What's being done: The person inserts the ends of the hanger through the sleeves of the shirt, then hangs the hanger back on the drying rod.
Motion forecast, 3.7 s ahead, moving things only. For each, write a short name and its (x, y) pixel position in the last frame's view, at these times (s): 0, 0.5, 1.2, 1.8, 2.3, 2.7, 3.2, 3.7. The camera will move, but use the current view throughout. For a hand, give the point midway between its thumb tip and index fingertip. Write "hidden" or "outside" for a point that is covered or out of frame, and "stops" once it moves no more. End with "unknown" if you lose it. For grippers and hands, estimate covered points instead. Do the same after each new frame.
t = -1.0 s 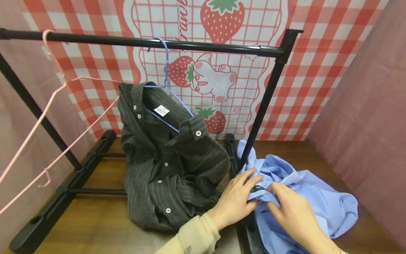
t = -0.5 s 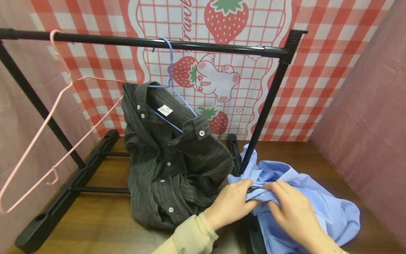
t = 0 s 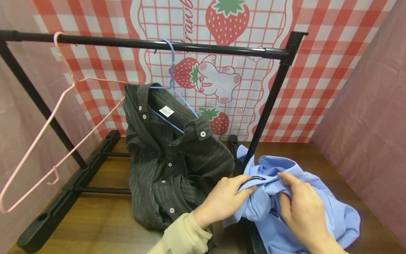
light blue shirt: (292, 205) (281, 204) (283, 201) (282, 211) (275, 221) (282, 207) (279, 203) (274, 205)
left hand: (257, 188) (242, 192) (265, 208) (258, 181) (254, 205) (234, 184) (259, 189) (262, 200)
right hand: (285, 180) (290, 174) (252, 213) (252, 232) unknown

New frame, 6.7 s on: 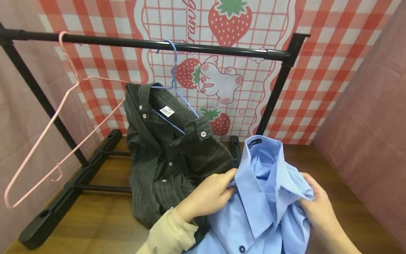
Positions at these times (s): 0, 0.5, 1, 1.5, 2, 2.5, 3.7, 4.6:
light blue shirt: (260, 208) (263, 209) (271, 210) (263, 215) (263, 216) (265, 212) (252, 211) (249, 211)
left hand: (243, 179) (233, 169) (233, 169) (235, 173) (237, 171) (242, 170) (224, 162) (85, 91)
right hand: (293, 184) (309, 185) unknown

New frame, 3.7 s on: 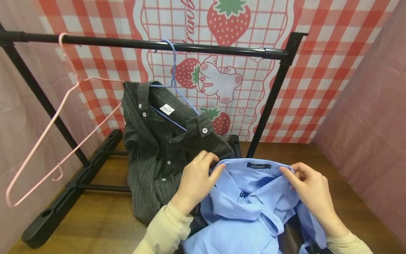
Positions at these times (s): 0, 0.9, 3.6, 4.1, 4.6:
left hand: (223, 162) (85, 92) unknown

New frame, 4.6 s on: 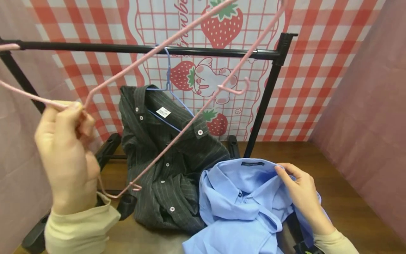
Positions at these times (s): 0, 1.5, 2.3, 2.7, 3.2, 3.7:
light blue shirt: (247, 209) (249, 211) (266, 208) (268, 208) (257, 213) (251, 212)
pink hanger: hidden (196, 121) (233, 140) (234, 145) (224, 144) (231, 148)
right hand: (279, 166) (286, 165) (315, 147) (333, 146) (300, 170) (313, 180)

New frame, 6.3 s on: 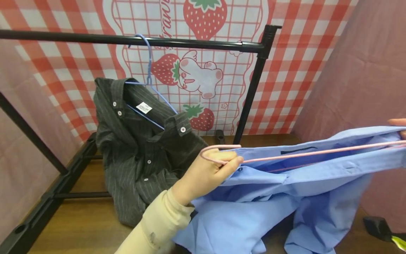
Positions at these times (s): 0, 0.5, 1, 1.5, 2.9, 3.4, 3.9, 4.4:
light blue shirt: (279, 194) (275, 194) (263, 199) (256, 198) (266, 201) (280, 192) (279, 174) (270, 158)
pink hanger: (240, 162) (243, 158) (241, 148) (239, 150) (251, 141) (312, 125) (369, 102) (391, 89)
left hand: (234, 166) (239, 163) (249, 151) (246, 155) (255, 169) (296, 183) (185, 113) (185, 124)

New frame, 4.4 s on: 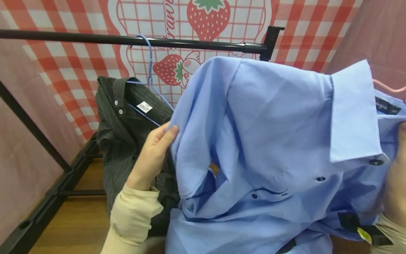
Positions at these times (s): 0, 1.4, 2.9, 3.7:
light blue shirt: (273, 159) (265, 161) (240, 210) (208, 204)
pink hanger: (395, 90) (393, 105) (243, 159) (185, 140)
left hand: (188, 124) (70, 125) (215, 174) (161, 165)
right hand: outside outside (277, 170) (273, 154)

